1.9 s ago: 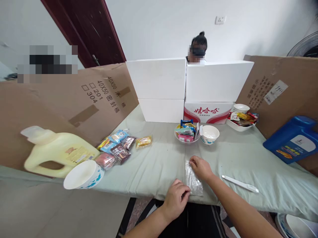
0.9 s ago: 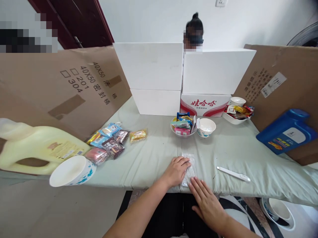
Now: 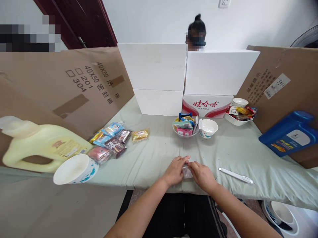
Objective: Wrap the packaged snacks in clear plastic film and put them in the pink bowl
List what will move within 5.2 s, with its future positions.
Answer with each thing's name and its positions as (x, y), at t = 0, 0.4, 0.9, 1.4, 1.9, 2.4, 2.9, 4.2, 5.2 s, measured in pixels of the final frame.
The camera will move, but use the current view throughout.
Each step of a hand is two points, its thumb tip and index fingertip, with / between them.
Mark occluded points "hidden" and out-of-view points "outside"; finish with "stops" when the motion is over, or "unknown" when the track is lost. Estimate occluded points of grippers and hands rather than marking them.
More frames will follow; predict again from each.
small folded clear plastic film: (187, 171) (186, 167) (191, 167) (187, 189) (204, 128) hidden hidden hidden hidden
large clear plastic film sheet: (140, 136) (140, 136) (140, 136) (140, 136) (140, 136) (140, 136) (163, 138) (191, 172) (181, 172)
yellow-orange snack packet: (140, 135) (140, 135) (140, 135) (140, 135) (140, 135) (140, 135) (163, 138) (192, 174) (180, 172)
left hand: (183, 170)/(191, 157) (183, 167)/(188, 156) (186, 167)/(188, 163) (179, 163)/(184, 161) (182, 166)/(186, 164) (158, 147)/(160, 140) (163, 139)/(163, 136) (185, 169)/(189, 169) (166, 165)/(165, 162)
right hand: (191, 167)/(188, 167) (190, 161)/(189, 163) (199, 163)/(197, 157) (191, 194)/(183, 187) (205, 122)/(205, 123) unknown

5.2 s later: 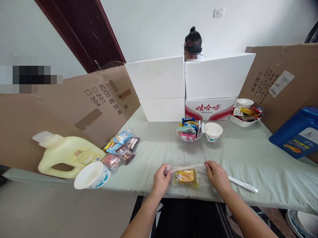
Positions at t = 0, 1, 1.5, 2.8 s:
large clear plastic film sheet: (187, 177) (193, 171) (189, 172) (188, 172)
yellow-orange snack packet: (185, 177) (192, 173) (201, 149) (188, 123)
left hand: (172, 170)/(171, 167) (183, 173)/(185, 162) (178, 183)/(182, 185) (179, 182)/(183, 183)
right hand: (206, 165)/(203, 164) (198, 174)/(196, 167) (207, 153)/(205, 147) (196, 138)/(195, 140)

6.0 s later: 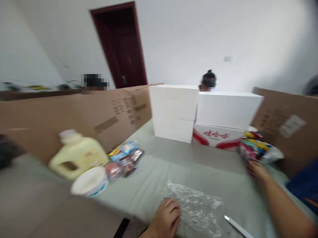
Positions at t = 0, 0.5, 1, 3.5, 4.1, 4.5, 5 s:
large clear plastic film sheet: (195, 206) (185, 207) (191, 207) (191, 196) (189, 197) (192, 192) (189, 181)
white paper bowl with teal pattern: (90, 182) (90, 182) (96, 182) (234, 167) stops
left hand: (178, 217)/(181, 218) (177, 223)/(175, 205) (99, 197)/(103, 194) (137, 160)/(133, 149) (179, 198)/(183, 190) (174, 195)/(176, 179) (175, 193)/(175, 177)

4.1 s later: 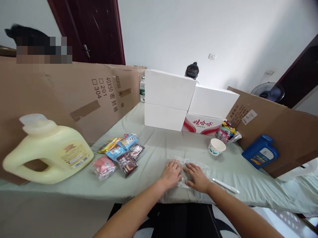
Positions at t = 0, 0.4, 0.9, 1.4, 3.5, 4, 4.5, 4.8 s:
large clear plastic film sheet: (185, 175) (186, 170) (182, 163) (180, 163) (154, 170) (154, 170) (154, 170) (170, 170)
pink translucent bowl: hidden hidden hidden hidden (137, 115) (134, 119) (136, 126) (143, 124)
light blue snack packet: hidden hidden hidden hidden hidden (144, 114) (150, 139) (150, 139)
yellow cake packet: hidden hidden hidden hidden (136, 110) (127, 114) (125, 117) (130, 113)
green and white cracker packet: hidden hidden hidden hidden (128, 111) (132, 116) (137, 122) (144, 121)
pink and brown cake packet: hidden hidden hidden hidden hidden hidden (139, 116) (148, 111)
left hand: (181, 175)/(183, 169) (176, 174)/(174, 162) (175, 173)/(173, 161) (175, 172)/(173, 161) (142, 121)/(140, 119) (137, 121)/(134, 119) (130, 127)/(127, 125) (131, 129)/(132, 128)
right hand: (187, 183)/(185, 169) (200, 166)/(197, 165) (205, 161)/(204, 154) (219, 179)/(214, 171) unknown

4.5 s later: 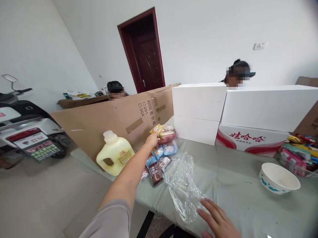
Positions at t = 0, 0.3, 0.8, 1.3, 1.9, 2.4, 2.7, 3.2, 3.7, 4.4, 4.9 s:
large clear plastic film sheet: (183, 186) (198, 191) (220, 215) stops
pink translucent bowl: (165, 138) (170, 136) (215, 173) (222, 178) (221, 180) (219, 181) (219, 181) (209, 171) (188, 148) (181, 144) (178, 143)
light blue snack packet: (170, 150) (170, 150) (170, 150) (178, 153) (175, 152) (179, 148) (175, 161) stops
yellow cake packet: (157, 130) (159, 127) (200, 153) (208, 158) (206, 160) (204, 163) (205, 163) hidden hidden hidden hidden
green and white cracker packet: (166, 134) (170, 134) (215, 171) (223, 179) (222, 184) (221, 184) (221, 184) (208, 171) (186, 153) (180, 147) (179, 147)
pink and brown cake packet: (168, 128) (174, 124) (226, 155) (232, 165) (229, 166) (228, 166) (229, 166) (214, 157) (181, 140) (176, 136) hidden
left hand: (161, 138)/(159, 136) (160, 141)/(160, 140) (198, 174)/(199, 174) (181, 158)/(181, 145) (175, 148)/(174, 145) (179, 150)/(177, 147) (175, 152)/(174, 148) (211, 178)/(218, 148) (184, 154)/(180, 134) (182, 151)/(175, 130) (181, 154)/(177, 132)
right hand: (196, 228)/(191, 206) (207, 215)/(205, 208) (234, 170)/(227, 164) (238, 181)/(237, 175) (236, 182)/(235, 175) (237, 182)/(235, 175) (236, 182)/(235, 175) (219, 167)/(226, 161) (186, 144)/(195, 134) (184, 140)/(189, 130) (180, 144)/(184, 132)

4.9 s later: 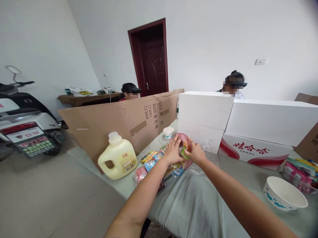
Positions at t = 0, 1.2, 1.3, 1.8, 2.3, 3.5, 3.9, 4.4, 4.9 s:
large clear plastic film sheet: (198, 165) (198, 165) (198, 165) (198, 165) (198, 165) (228, 187) (229, 193) (251, 232) outside
pink translucent bowl: (183, 149) (225, 171) (228, 181) (233, 193) (240, 170) stops
yellow cake packet: hidden (208, 176) (210, 183) (214, 198) (192, 184) (187, 199) (196, 196) (179, 189) (179, 189)
green and white cracker packet: (183, 153) (186, 159) (186, 159) (186, 159) (186, 159) (201, 176) (211, 178) stops
left hand: (186, 161)/(182, 138) (189, 153)/(188, 142) (189, 152)/(188, 140) (217, 202)/(220, 185) (189, 193)/(196, 185) (201, 163)/(199, 161) (203, 200)/(203, 190) (210, 203)/(224, 194) (224, 213)/(230, 202)
right hand: (185, 150)/(189, 138) (232, 167)/(239, 159) (238, 176)/(244, 166) (252, 192)/(254, 182) (259, 176)/(256, 175) (241, 197)/(238, 193) (241, 213)/(234, 211) outside outside

